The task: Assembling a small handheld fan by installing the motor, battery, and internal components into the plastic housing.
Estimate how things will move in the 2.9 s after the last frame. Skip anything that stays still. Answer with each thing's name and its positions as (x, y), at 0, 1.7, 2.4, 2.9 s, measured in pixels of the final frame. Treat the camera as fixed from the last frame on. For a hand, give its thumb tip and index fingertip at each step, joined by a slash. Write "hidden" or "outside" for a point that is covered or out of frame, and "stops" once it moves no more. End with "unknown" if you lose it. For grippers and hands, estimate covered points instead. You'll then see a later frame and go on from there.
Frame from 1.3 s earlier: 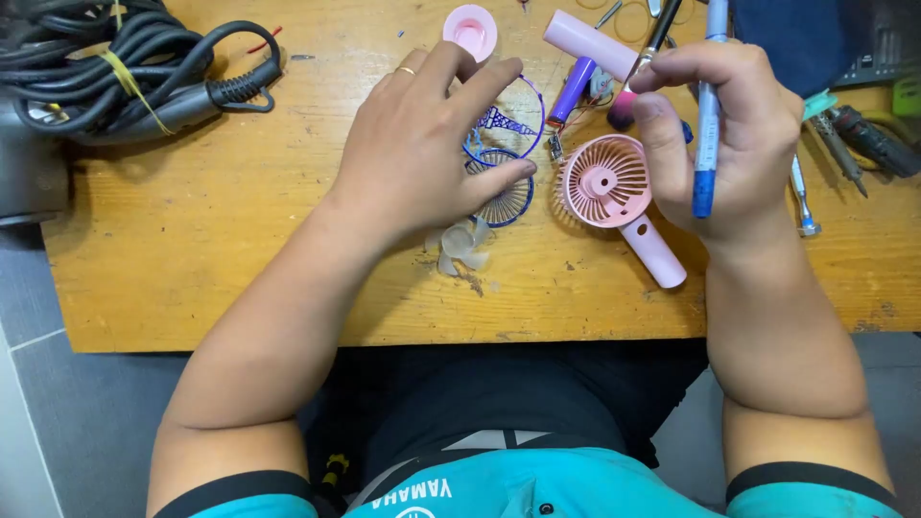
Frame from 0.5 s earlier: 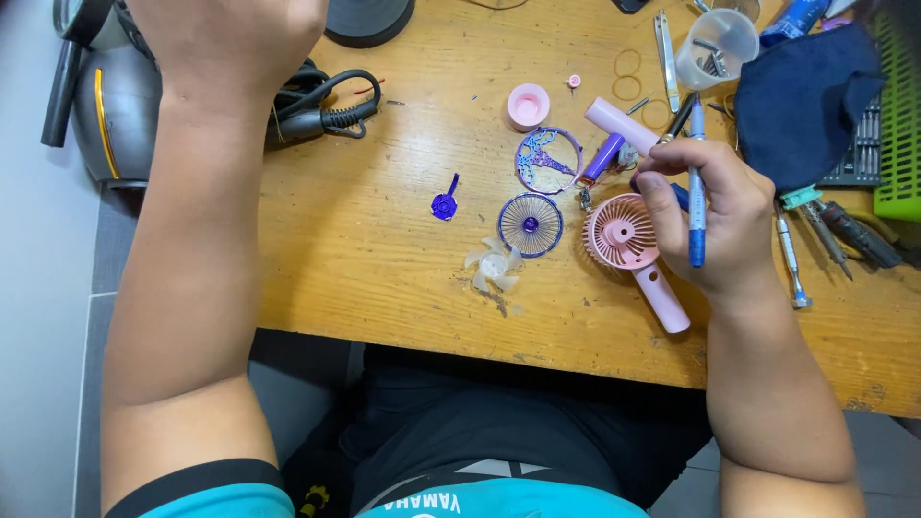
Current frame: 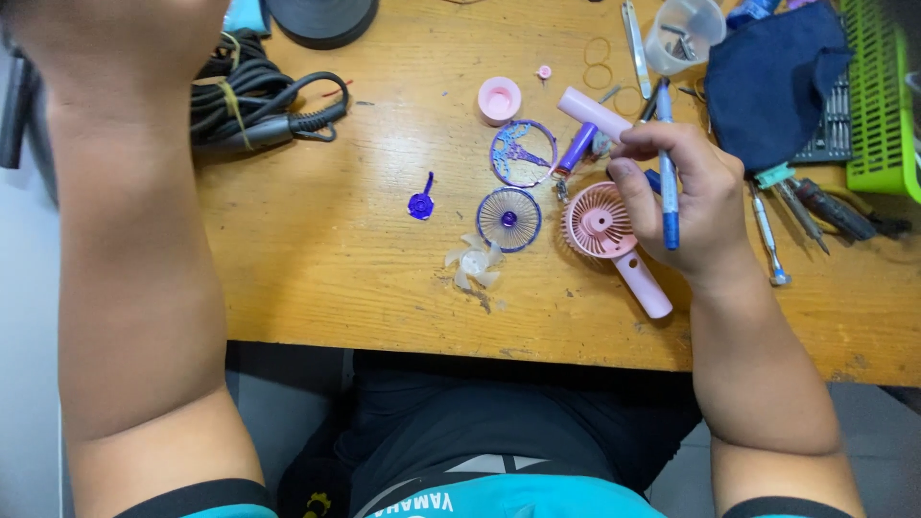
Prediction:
blue marker pen: (668, 167) hidden (725, 190) (756, 139)
blue marker cap: (653, 181) (698, 140) (650, 139) (666, 143)
left hand: (351, 21)/(303, 1) (711, 151)/(727, 143) (631, 118)/(634, 113) (663, 161)/(665, 129)
right hand: (619, 160)/(627, 138) (893, 111)/(874, 156) (674, 169)/(686, 148) (750, 131)/(720, 127)

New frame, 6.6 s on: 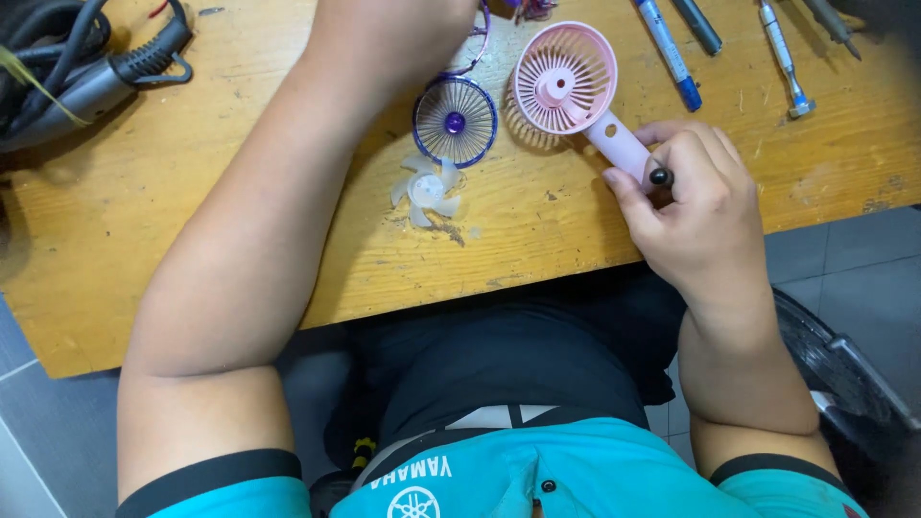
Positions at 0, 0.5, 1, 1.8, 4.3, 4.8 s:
black brush with pink bristles: (661, 177) (826, 74) (750, 43) outside hidden outside
small pink button: hidden hidden hidden (496, 3) outside hidden
dark navy cloth: hidden hidden hidden outside hidden (516, 121)
right hand: (614, 175)/(657, 189) (762, 40)/(741, 70) unknown

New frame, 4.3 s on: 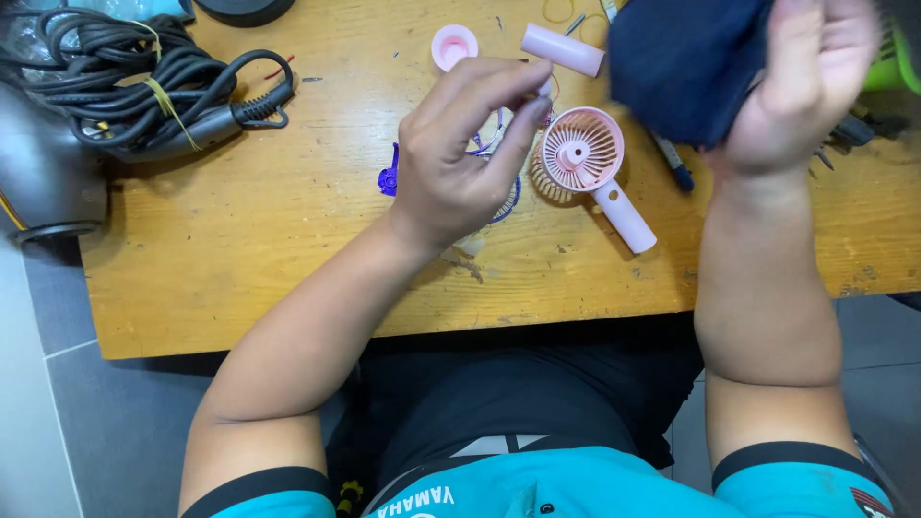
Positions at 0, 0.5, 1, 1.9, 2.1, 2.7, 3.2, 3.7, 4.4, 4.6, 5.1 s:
small pink button: (545, 89) hidden hidden hidden (574, 127) hidden hidden hidden (562, 139) (561, 144) (549, 151)
dark navy cloth: hidden (535, 179) (568, 178) (570, 171) (559, 168) (538, 192) (546, 186) (547, 184) (555, 192) (556, 183) (567, 183)
left hand: (538, 103)/(543, 74) (544, 145)/(559, 132) (545, 161)/(542, 70) (543, 170)/(567, 123) (523, 152)/(557, 124) (545, 153)/(559, 145) (541, 155)/(540, 165) (538, 155)/(553, 140) (525, 163)/(556, 143) (522, 172)/(555, 156) (547, 161)/(548, 145)

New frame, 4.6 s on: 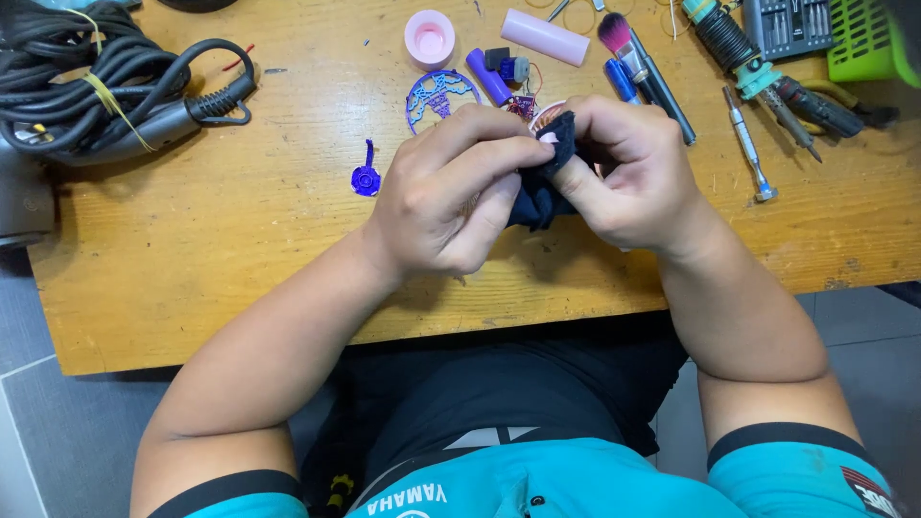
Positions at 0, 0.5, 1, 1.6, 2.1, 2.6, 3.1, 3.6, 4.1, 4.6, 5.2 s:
small pink button: (548, 138) (536, 145) (517, 124) (588, 255) (573, 230) (574, 224) (570, 211) (567, 199) (568, 188) (567, 179) (568, 175)
dark navy cloth: (544, 180) (555, 181) (694, 158) stops
pink fan housing: (624, 235) (624, 235) (624, 235) (600, 177) (584, 184) (590, 180) (574, 177) (575, 172) (575, 165) (578, 156) (582, 157)
left hand: (507, 169)/(542, 152) (534, 156)/(535, 139) (515, 135)/(526, 108) (591, 264)/(593, 245) (576, 238)/(572, 219) (577, 237)/(575, 216) (555, 223)/(567, 206) (558, 220)/(528, 194) (556, 216)/(542, 168) (550, 213)/(545, 170) (551, 216)/(552, 160)
right hand: (538, 158)/(543, 150) (556, 149)/(555, 169) (702, 112)/(742, 84) (629, 222)/(600, 201) (600, 234)/(605, 192) (585, 247)/(580, 225) (553, 223)/(565, 215) (560, 207)/(569, 201) (569, 199)/(588, 187) (569, 189)/(577, 171) (570, 201)/(570, 181)

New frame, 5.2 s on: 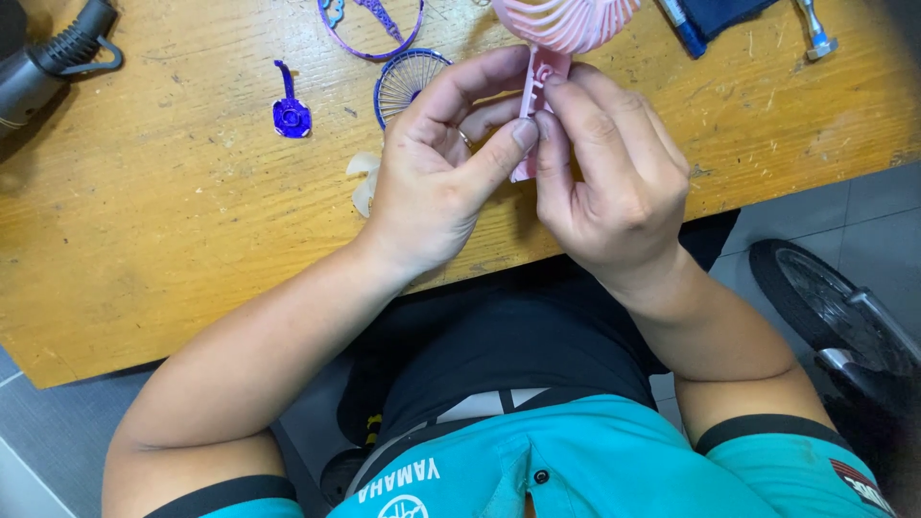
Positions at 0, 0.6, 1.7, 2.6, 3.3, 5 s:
small pink button: (544, 73) hidden (558, 86) (552, 92) hidden (553, 84)
pink fan housing: (554, 40) (559, 41) (574, 48) (567, 45) (544, 50) (538, 41)
left hand: (530, 134)/(523, 55) (532, 139)/(524, 63) (531, 142)/(534, 68) (527, 140)/(525, 60) (524, 132)/(520, 64) (410, 214)/(380, 150)
right hand: (551, 111)/(549, 82) (549, 122)/(552, 73) (540, 130)/(571, 92) (552, 96)/(559, 82) (500, 173)/(538, 79) outside

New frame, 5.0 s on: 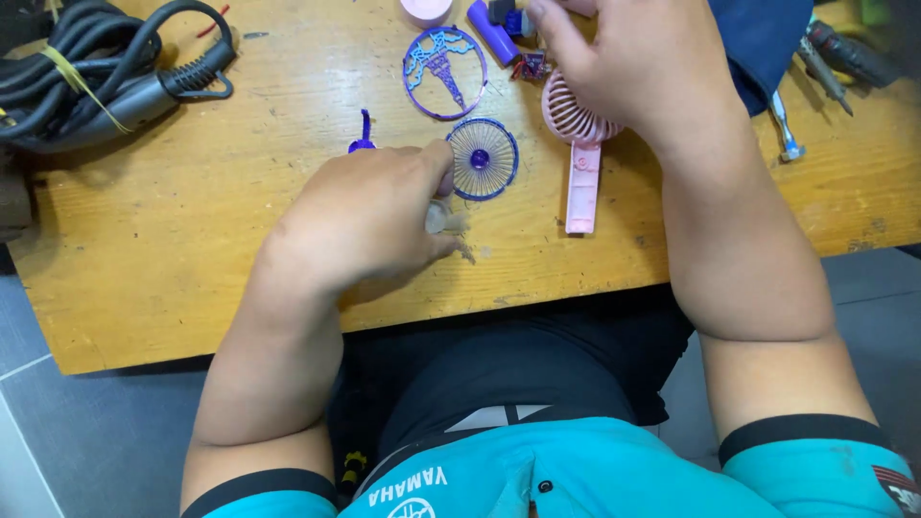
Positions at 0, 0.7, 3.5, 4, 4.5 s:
purple battery with wired motor and circuit board: (494, 33) (497, 37) hidden hidden (621, 51)
left hand: (454, 249)/(435, 193) (495, 135)/(446, 147) (487, 114)/(447, 121) (481, 104)/(452, 113) (557, 142)/outside
right hand: (539, 2)/(550, 7) (511, 11)/(500, 8) unknown

